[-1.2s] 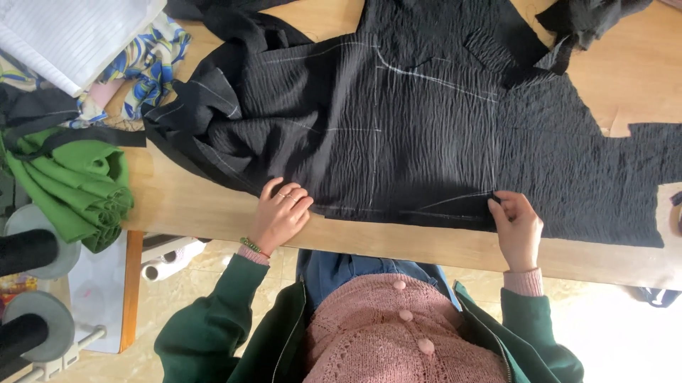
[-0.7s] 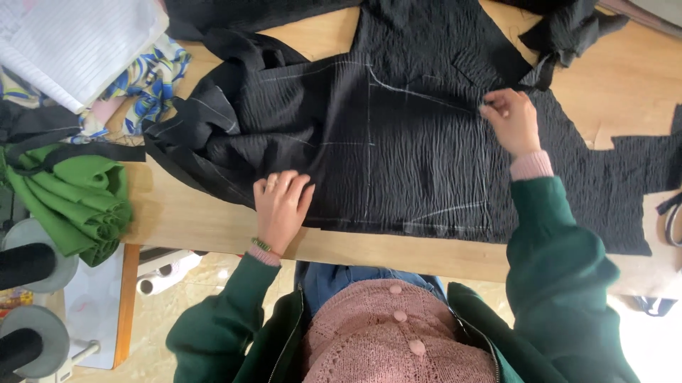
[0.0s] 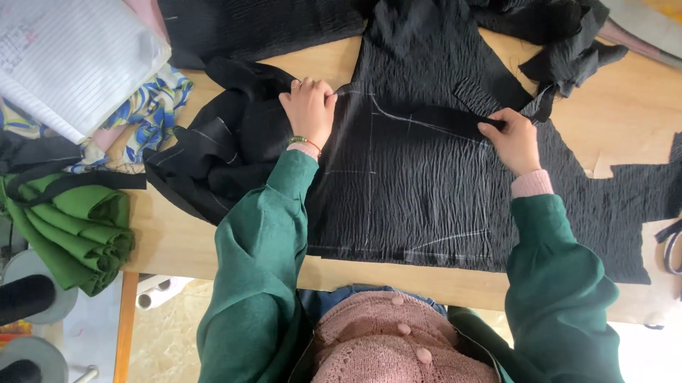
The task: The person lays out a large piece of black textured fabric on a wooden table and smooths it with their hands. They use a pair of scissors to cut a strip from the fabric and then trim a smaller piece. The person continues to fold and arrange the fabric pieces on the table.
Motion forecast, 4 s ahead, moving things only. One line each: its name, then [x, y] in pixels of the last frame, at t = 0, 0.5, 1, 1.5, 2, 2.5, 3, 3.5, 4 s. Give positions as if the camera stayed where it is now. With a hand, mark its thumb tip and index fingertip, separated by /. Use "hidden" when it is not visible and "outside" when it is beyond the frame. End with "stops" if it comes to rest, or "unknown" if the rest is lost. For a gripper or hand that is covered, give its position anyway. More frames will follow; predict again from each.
left hand: [336, 96]/[329, 98] [343, 95]/[342, 95] [326, 237]/[328, 233] [345, 242]/[346, 233] [308, 249]/[311, 243] [312, 246]/[310, 246] [329, 213]/[331, 200] [316, 214]/[298, 185] [313, 211]/[286, 183]
right hand: [482, 127]/[488, 120] [492, 127]/[497, 121] [513, 241]/[513, 235] [432, 225]/[442, 207] [493, 247]/[503, 242] [485, 253]/[495, 257] [489, 248]/[500, 248] stops

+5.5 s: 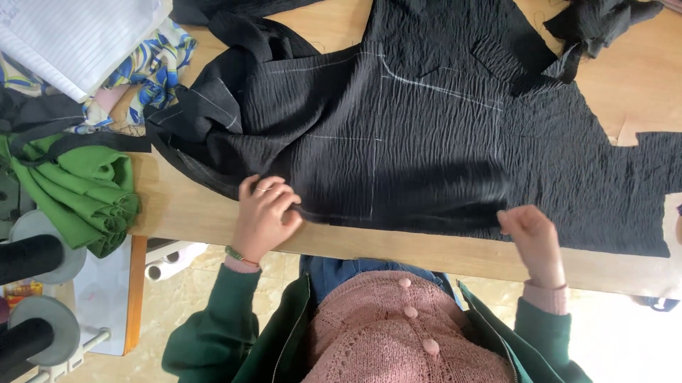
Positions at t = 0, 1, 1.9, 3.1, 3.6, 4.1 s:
black fabric piece with white chalk lines: [334, 137] [334, 137] [307, 108] [309, 113] [311, 101] [324, 134]
left hand: [295, 207]/[298, 204] [388, 218]/[396, 202] [350, 164]/[338, 157] [344, 159]/[340, 159] [339, 154]/[328, 160] [295, 177]/[302, 179]
right hand: [504, 215]/[505, 222] [527, 68]/[516, 77] [528, 10]/[541, 4] [512, 11]/[529, 8] [517, 97]/[527, 99] [483, 216]/[481, 211]

